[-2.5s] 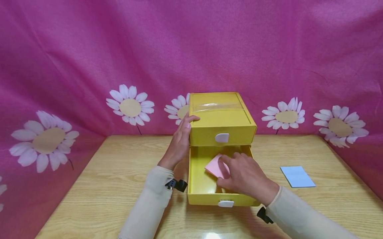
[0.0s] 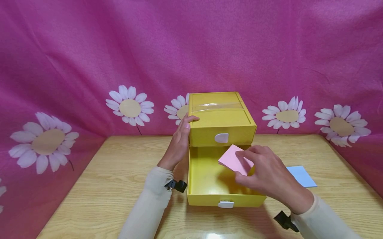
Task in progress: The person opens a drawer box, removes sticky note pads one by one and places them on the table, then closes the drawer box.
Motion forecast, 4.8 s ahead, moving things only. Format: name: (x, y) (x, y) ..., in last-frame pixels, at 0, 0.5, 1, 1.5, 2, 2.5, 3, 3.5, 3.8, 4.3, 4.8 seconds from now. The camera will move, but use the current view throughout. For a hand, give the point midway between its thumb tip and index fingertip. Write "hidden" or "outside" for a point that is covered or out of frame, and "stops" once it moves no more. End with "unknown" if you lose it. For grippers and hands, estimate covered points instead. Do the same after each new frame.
pink sticky note pad: (236, 160) (242, 161) (250, 161) (257, 162) (264, 162) (271, 161) (273, 161) (273, 162) (272, 163) (273, 165) (272, 167)
right hand: (237, 163) (244, 164) (251, 164) (257, 164) (264, 163) (269, 161) (272, 160) (271, 162) (271, 163) (270, 165) (271, 167)

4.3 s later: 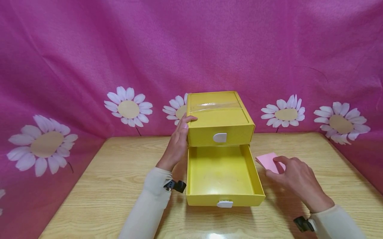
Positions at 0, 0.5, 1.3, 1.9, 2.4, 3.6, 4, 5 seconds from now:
pink sticky note pad: (272, 164) (272, 166) (273, 167) (273, 171) (272, 173) (272, 176) stops
right hand: (270, 164) (270, 166) (271, 167) (270, 170) (270, 173) (270, 179) stops

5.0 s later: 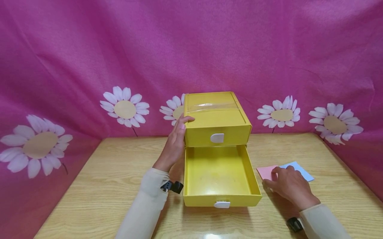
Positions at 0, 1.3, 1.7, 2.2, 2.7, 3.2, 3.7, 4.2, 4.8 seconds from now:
right hand: (269, 180) (259, 167) (258, 168) (258, 174) (250, 186) (241, 197) (231, 205) (227, 206) (225, 206)

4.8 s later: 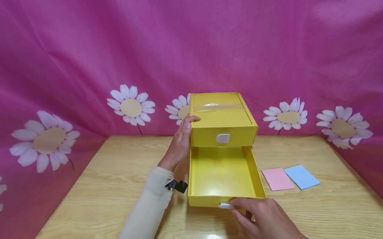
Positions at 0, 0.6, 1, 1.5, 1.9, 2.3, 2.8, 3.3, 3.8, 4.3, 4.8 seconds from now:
yellow drawer with white tab: (224, 177) (224, 177) (225, 177) (225, 176) (225, 174) (223, 171) (223, 168) (222, 165) (222, 163) (221, 161) (221, 159)
right hand: (230, 207) (231, 206) (231, 204) (231, 203) (231, 197) (229, 193) (228, 186) (227, 180) (226, 176) (226, 170) (225, 165)

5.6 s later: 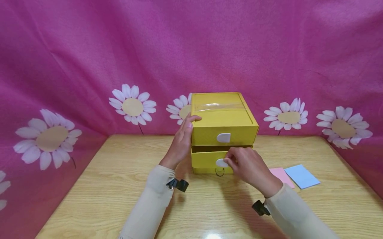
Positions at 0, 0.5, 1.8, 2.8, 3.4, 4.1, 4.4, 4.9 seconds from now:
right hand: (226, 160) (226, 156) (225, 152) (225, 153) (227, 154) (226, 162) (224, 166) (222, 172)

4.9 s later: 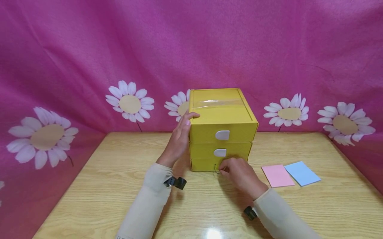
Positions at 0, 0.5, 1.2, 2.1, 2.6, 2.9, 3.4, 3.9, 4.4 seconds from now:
yellow drawer with black loop: (219, 165) (219, 165) (219, 165) (219, 165) (219, 167) (219, 167) (219, 169) (220, 171) (220, 173)
right hand: (221, 170) (220, 170) (219, 169) (219, 170) (219, 173) (220, 176) (223, 180) (223, 185) (225, 188)

